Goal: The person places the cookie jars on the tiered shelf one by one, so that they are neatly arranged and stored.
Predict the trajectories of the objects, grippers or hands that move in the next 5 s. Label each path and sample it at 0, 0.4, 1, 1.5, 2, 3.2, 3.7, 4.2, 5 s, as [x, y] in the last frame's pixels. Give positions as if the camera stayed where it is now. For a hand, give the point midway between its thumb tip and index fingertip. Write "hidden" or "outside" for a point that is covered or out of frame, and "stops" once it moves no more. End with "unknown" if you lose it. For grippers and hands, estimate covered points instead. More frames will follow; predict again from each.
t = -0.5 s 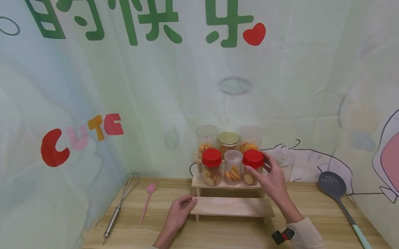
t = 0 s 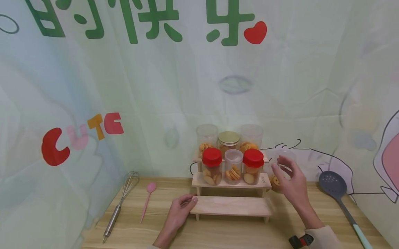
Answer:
tall clear cookie jar: [281, 170] [281, 170] [281, 170] [287, 173] [292, 180] [244, 186] [230, 186] [224, 187] [222, 187]
right hand: [267, 159] [283, 160] [278, 162] [284, 165] [287, 170] [239, 177] [224, 177] [219, 179] [220, 185]

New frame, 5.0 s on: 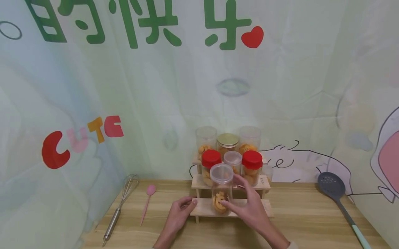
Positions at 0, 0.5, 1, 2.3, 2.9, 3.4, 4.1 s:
small clear cookie jar: [266, 174] [266, 174] [266, 174] [282, 191] [282, 188] [261, 194] [245, 195]
right hand: [220, 186] [259, 179] [265, 167] [276, 177] [275, 174] [254, 181] [237, 183]

